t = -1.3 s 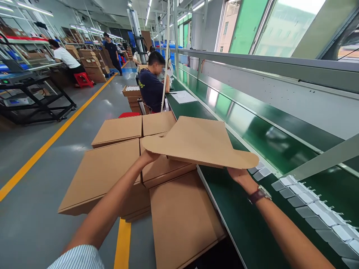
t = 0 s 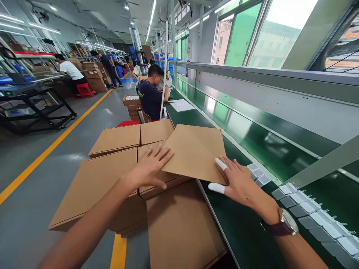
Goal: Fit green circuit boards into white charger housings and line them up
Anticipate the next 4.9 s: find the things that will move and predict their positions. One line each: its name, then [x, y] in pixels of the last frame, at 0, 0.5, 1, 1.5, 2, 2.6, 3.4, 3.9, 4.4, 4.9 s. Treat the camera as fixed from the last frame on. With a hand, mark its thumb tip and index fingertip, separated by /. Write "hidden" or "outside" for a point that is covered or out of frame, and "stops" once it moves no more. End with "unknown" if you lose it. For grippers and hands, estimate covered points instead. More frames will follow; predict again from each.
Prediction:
cardboard box filled with chargers: [194, 153] [196, 149] [197, 149] [195, 150] [197, 153] [194, 152] [200, 149] [201, 149] [199, 148] [199, 145]
left hand: [166, 172]/[173, 150] [159, 157]/[170, 152] [164, 157]/[158, 151] [170, 150]/[170, 137] [171, 162]/[170, 146] [175, 156]/[172, 145] [166, 165]/[178, 153] [174, 157]/[180, 151] [229, 173]/[228, 158] [229, 169]/[229, 158]
right hand: [215, 178]/[216, 160] [231, 172]/[218, 163] [197, 185]/[191, 172] unknown

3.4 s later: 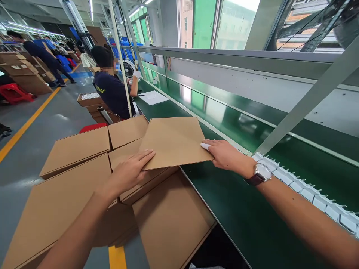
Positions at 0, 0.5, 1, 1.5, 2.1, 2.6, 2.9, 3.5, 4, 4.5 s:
left hand: [142, 168]/[154, 152] [148, 158]/[155, 149] [207, 160]/[205, 146] [207, 156]/[206, 146] [155, 163]/[148, 141] [159, 158]/[161, 154] [137, 151]/[140, 143] [149, 155]/[145, 143] [143, 159]/[143, 160] [141, 160]/[144, 166]
right hand: [214, 154]/[203, 149] [218, 148]/[211, 150] [218, 146]/[211, 145] [220, 150]/[209, 148] [211, 156]/[212, 145] [205, 151]/[200, 139] [206, 172]/[205, 172] [197, 158]/[200, 149] [197, 158]/[203, 160] [199, 163]/[197, 167]

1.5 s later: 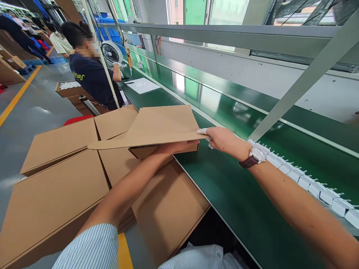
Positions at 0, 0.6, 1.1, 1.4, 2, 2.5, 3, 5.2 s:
cardboard box filled with chargers: [165, 129] [165, 132] [165, 132] [162, 134] [163, 139] stops
left hand: [199, 145]/[198, 135] [143, 155]/[132, 131] [148, 149]/[150, 145] [121, 142]/[126, 134] [138, 146]/[134, 134] [131, 151]/[133, 152] [129, 152]/[134, 158] [138, 149]/[150, 150]
right hand: [211, 138]/[201, 137] [203, 145]/[204, 134] [197, 140]/[193, 128] [198, 161]/[197, 161] [189, 148]/[192, 138] [189, 147]/[195, 149] [191, 153]/[190, 157] [180, 128]/[189, 134]

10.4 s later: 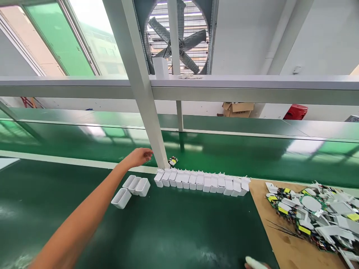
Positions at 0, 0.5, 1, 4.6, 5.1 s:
green circuit board with plug: [173, 161] [196, 181] [231, 211] hidden hidden
left hand: [156, 150]/[155, 151] [163, 145]/[156, 152] [251, 214]/[244, 213] unknown

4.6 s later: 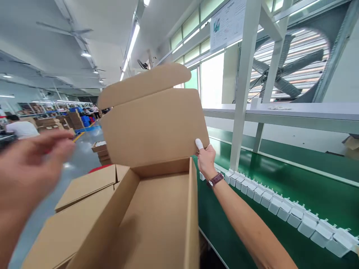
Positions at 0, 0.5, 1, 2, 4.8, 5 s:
empty cardboard box with lid: [154, 194] [170, 161] [176, 159] [184, 155] stops
bunch of white chargers: [234, 179] [234, 179] [234, 179] [240, 175] hidden [190, 145]
right hand: [197, 139]/[199, 138] [198, 146]/[199, 148] [210, 153]/[215, 148] [246, 243]/[236, 227] unknown

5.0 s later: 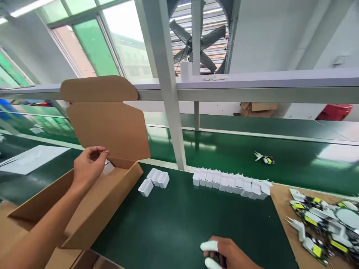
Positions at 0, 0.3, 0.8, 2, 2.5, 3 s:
bunch of white chargers: [203, 179] [203, 179] [200, 181] hidden [113, 172] [118, 163]
left hand: [108, 148]/[106, 145] [195, 190]/[200, 165] [206, 195]/[212, 172] unknown

